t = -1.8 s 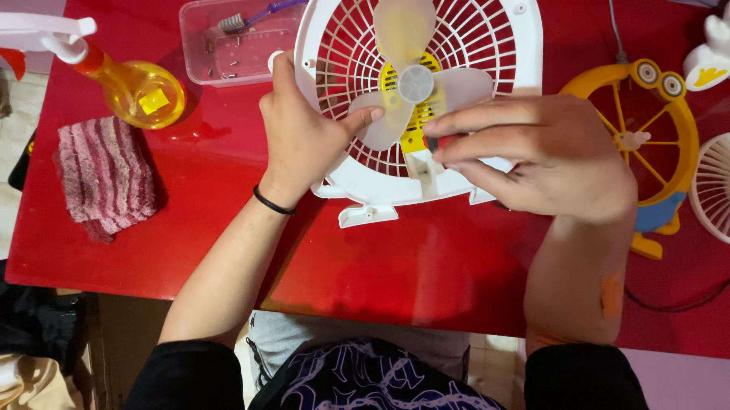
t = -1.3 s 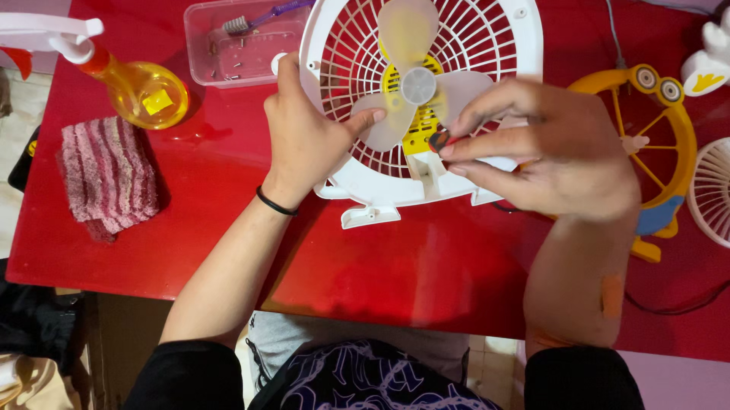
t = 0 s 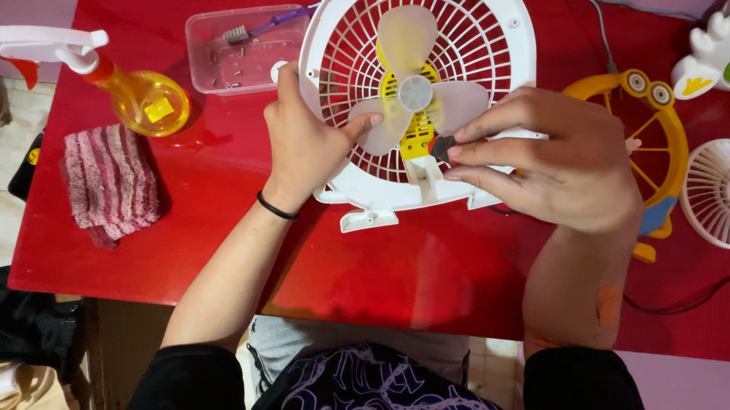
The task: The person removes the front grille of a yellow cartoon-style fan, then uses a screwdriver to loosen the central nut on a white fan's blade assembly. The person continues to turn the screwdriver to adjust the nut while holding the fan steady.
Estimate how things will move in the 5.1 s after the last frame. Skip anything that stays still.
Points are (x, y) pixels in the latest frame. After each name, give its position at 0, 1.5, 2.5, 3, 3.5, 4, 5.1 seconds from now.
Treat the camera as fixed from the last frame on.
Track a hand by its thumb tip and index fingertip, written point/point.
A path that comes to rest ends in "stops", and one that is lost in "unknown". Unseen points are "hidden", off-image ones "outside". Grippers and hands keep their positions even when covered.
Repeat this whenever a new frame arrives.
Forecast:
red and black screwdriver: (443, 148) (450, 150) (449, 145) (482, 143) (435, 150) (434, 152) (424, 160)
right hand: (451, 178)/(451, 152) (474, 192)/(461, 170) (465, 181)/(447, 162) (511, 167)/(509, 138) (460, 177)/(455, 153) (459, 186)/(452, 164) (439, 181)/(426, 164)

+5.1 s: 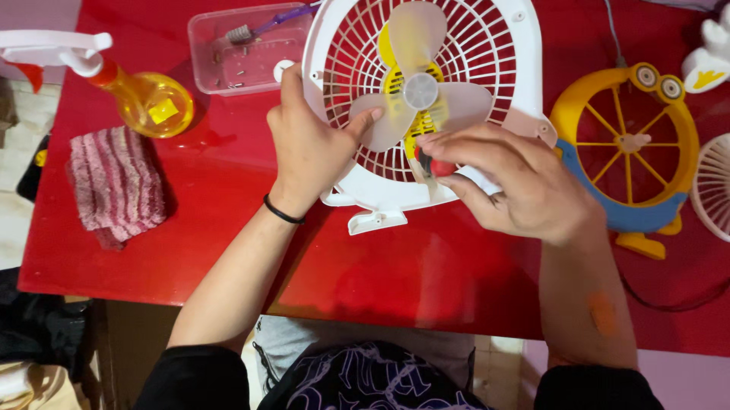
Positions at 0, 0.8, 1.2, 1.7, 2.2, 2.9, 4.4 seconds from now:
red and black screwdriver: (432, 161) (445, 159) (446, 155) (445, 159) stops
right hand: (447, 182)/(434, 165) (441, 175)/(459, 164) (449, 161)/(469, 140) (441, 180)/(466, 168) (422, 178)/(463, 166) (437, 180)/(465, 162) (430, 175)/(461, 179)

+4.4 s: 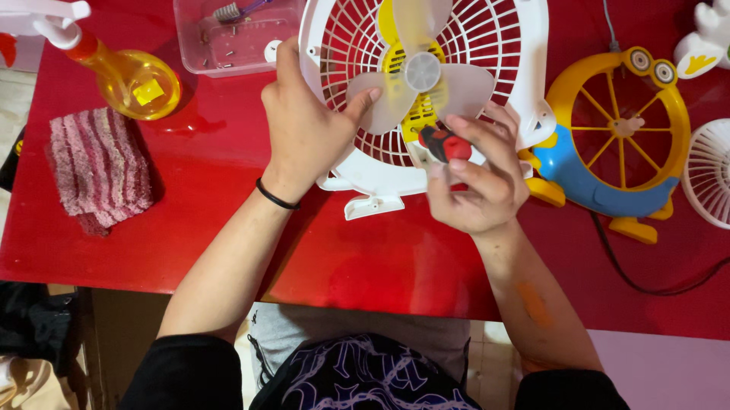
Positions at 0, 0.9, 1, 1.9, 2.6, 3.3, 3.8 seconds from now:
red and black screwdriver: (443, 143) (445, 153) (446, 153) (451, 148) (449, 155) (443, 156) (445, 160)
left hand: (376, 89)/(309, 38) (391, 104)/(310, 36) stops
right hand: (428, 158)/(460, 161) (426, 175)/(465, 177) (429, 165)/(471, 176) (437, 162)/(484, 167) (435, 169)/(471, 174) (425, 174)/(465, 177) (415, 172)/(461, 183)

